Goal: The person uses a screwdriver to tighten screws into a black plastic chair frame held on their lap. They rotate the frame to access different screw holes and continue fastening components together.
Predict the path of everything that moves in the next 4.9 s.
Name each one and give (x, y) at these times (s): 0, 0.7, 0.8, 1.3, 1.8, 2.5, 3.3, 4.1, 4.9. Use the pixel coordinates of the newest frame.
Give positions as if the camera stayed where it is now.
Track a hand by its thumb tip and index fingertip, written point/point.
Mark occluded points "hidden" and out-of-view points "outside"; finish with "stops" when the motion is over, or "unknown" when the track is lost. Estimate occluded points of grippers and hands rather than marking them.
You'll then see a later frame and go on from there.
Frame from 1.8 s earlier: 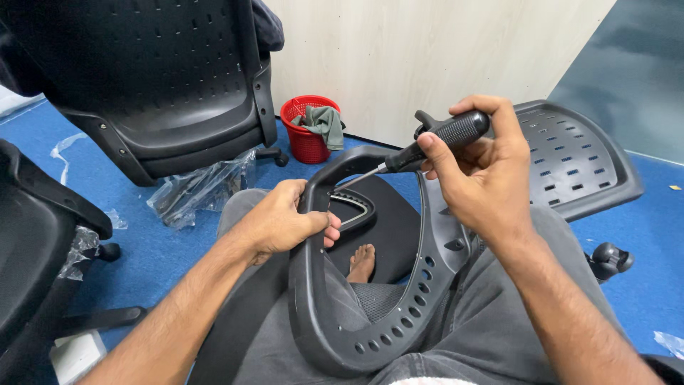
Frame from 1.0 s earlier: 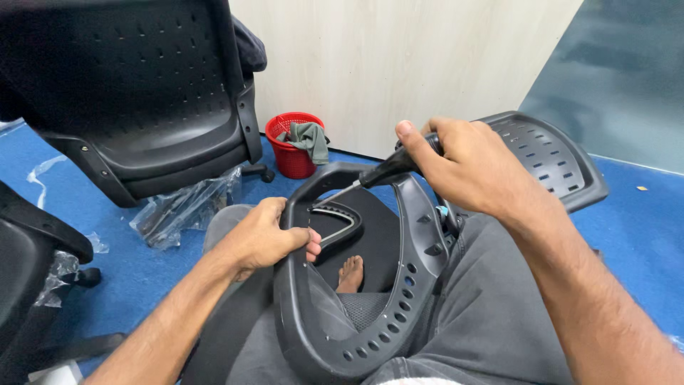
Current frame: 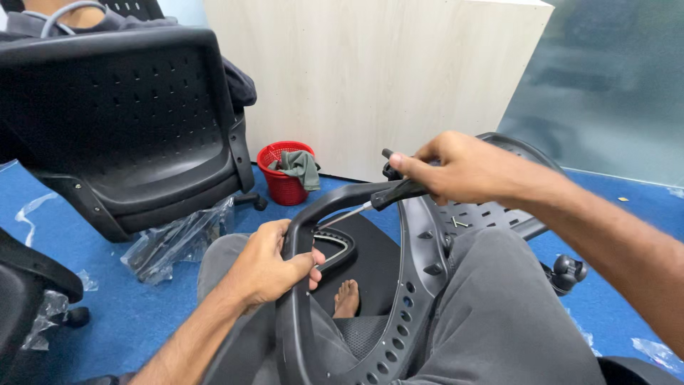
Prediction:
black-handled screwdriver: (390, 197) (392, 200) (398, 210) (412, 210) (413, 212) (412, 222) (442, 226) (428, 220) (417, 219)
left hand: (315, 258)/(315, 250) (327, 252)/(329, 233) (327, 252)/(330, 233) (329, 255)/(335, 233) (331, 255)/(336, 233) (330, 256)/(336, 222) (338, 260)/(351, 226) (338, 257)/(351, 229) (336, 253)/(345, 227)
right hand: (393, 178)/(422, 187) (418, 210)/(411, 184) (420, 205)/(428, 198) (442, 214)/(437, 196) (443, 218)/(440, 207) (431, 217)/(442, 223) (462, 224)/(465, 228) (454, 229)/(451, 208) (437, 232)/(433, 204)

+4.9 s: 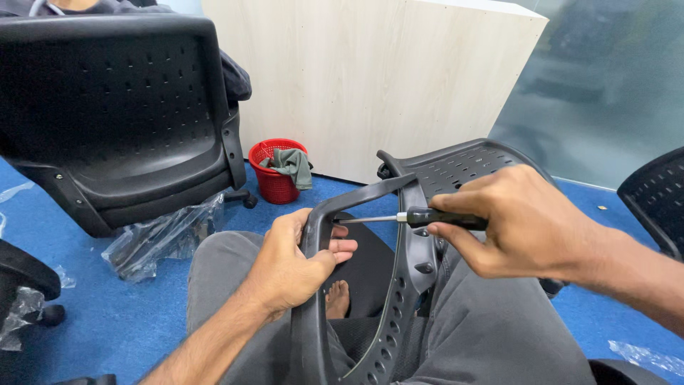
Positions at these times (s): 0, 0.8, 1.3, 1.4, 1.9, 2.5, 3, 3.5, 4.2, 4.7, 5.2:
black plastic chair armrest frame: (406, 273) (401, 268) (400, 270) (401, 271) (377, 270) (376, 278) (389, 235) (382, 235) (332, 204) (387, 221) (393, 226)
black-handled screwdriver: (417, 217) (404, 206) (395, 219) (395, 224) (390, 237) (406, 263) (430, 231) (416, 222) (402, 232) (396, 214) (416, 211)
left hand: (334, 250)/(343, 224) (326, 244)/(334, 224) (316, 248)/(326, 225) (318, 247)/(326, 225) (299, 241)/(304, 232) (298, 239)/(300, 240) (241, 179)/(315, 223) (340, 197)/(323, 203) (358, 254)/(340, 244) (397, 300)/(363, 277) (415, 296)/(367, 276)
right hand: (437, 231)/(433, 204) (429, 219)/(420, 197) (401, 217)/(417, 239) (397, 224)/(411, 250) (384, 247)/(400, 267) (392, 270)/(396, 280) (401, 237)/(413, 236) (392, 235)/(399, 230) (381, 240)/(388, 249) (380, 227)/(385, 211) (389, 232)/(394, 226)

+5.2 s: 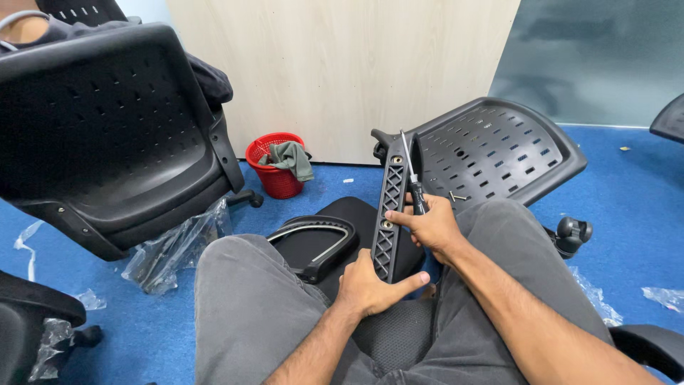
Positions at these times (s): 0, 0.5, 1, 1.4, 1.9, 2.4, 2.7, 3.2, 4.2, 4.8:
black plastic chair armrest frame: (392, 209) (384, 207) (372, 209) (379, 240) (361, 205) (356, 204) (355, 205) (359, 213) (340, 245) (273, 217)
black-handled screwdriver: (416, 189) (410, 182) (387, 203) (393, 218) (441, 168) (440, 166) (436, 164) (443, 161) (391, 223) (287, 222)
left hand: (423, 279)/(374, 263) (369, 190)/(378, 199) (396, 205)/(382, 208) (388, 218)/(387, 236) (366, 192)/(358, 192) (374, 211)/(356, 209) (374, 209)/(360, 208) (373, 208)/(361, 212) (297, 201)/(279, 221) (194, 282)/(215, 288)
right hand: (389, 215)/(395, 208) (384, 207)/(385, 196) (380, 225)/(379, 219) (383, 228)/(385, 239) (425, 178)/(432, 187) (432, 174)/(437, 177) (431, 174)/(445, 172) (437, 170)/(439, 179) (369, 233)/(369, 238) (262, 271)/(268, 257)

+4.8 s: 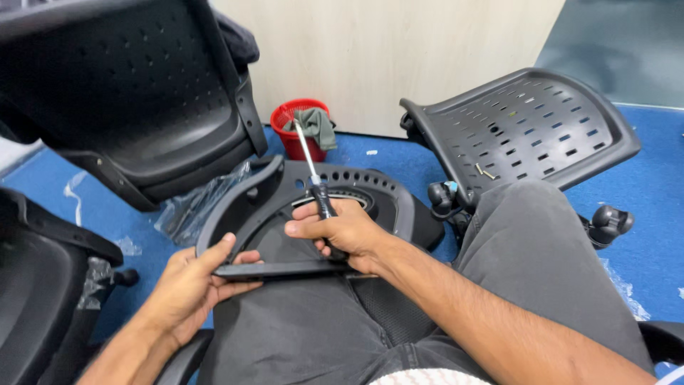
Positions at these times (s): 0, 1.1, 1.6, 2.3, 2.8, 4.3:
black-handled screwdriver: (318, 188) (258, 213) (259, 208) (262, 202) (256, 201) (261, 206)
left hand: (230, 235)/(247, 244) (235, 231)/(266, 238) (236, 231)/(264, 243) (241, 236)/(265, 244) (240, 235)/(265, 229) (244, 241)/(265, 248)
right hand: (292, 232)/(297, 220) (254, 260)/(266, 241) (249, 258)/(263, 247) (249, 261)/(256, 251) (247, 259)/(250, 240) (247, 260)/(266, 248)

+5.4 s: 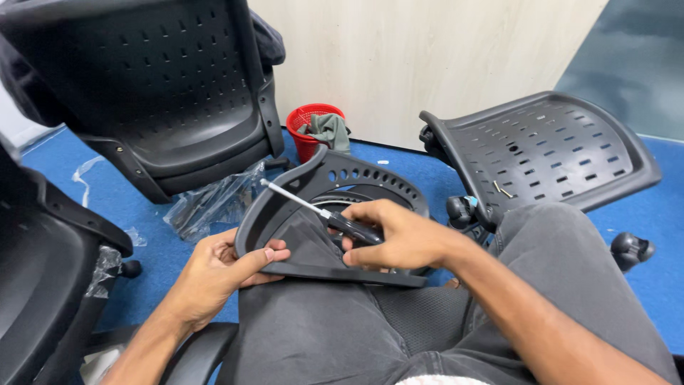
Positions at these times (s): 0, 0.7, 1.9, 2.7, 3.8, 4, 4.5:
black plastic chair armrest frame: (325, 175) (326, 176) (332, 173) (326, 176) (337, 175) stops
black-handled screwdriver: (329, 217) (355, 244) (346, 254) (332, 237) (341, 238) stops
left hand: (270, 252)/(279, 240) (284, 257)/(286, 246) (290, 263)/(293, 247) (293, 258)/(294, 243) stops
right hand: (345, 263)/(346, 249) (375, 257)/(367, 238) (365, 244)/(380, 253) (360, 232)/(380, 212) (344, 245)/(366, 205) (356, 236)/(382, 225) (365, 213)/(391, 240)

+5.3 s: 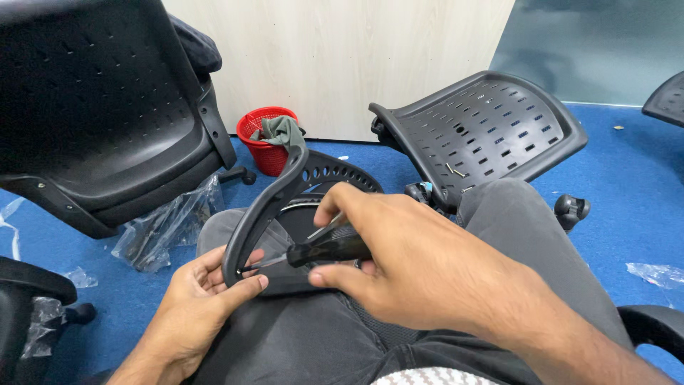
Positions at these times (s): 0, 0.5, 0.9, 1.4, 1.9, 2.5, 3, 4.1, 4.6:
black plastic chair armrest frame: (292, 180) (293, 186) (296, 186) (294, 187) (309, 180) (293, 189) (293, 187) stops
black-handled screwdriver: (302, 253) (311, 251) (295, 259) (300, 247) (322, 248) (300, 262) (305, 255) (313, 254) (319, 264)
left hand: (263, 282)/(261, 255) (265, 277)/(264, 260) (268, 282)/(268, 259) (270, 278)/(271, 255) (278, 283)/(274, 252) (276, 271)/(272, 260) (277, 275)/(275, 260) (279, 276)/(275, 258) (279, 274)/(272, 263)
right hand: (314, 277)/(326, 231) (330, 272)/(331, 230) (312, 250)/(335, 249) (325, 260)/(313, 234) (336, 234)/(349, 248) (326, 288)/(309, 257) (329, 270)/(316, 244) (335, 270)/(329, 249) (325, 261)/(340, 261)

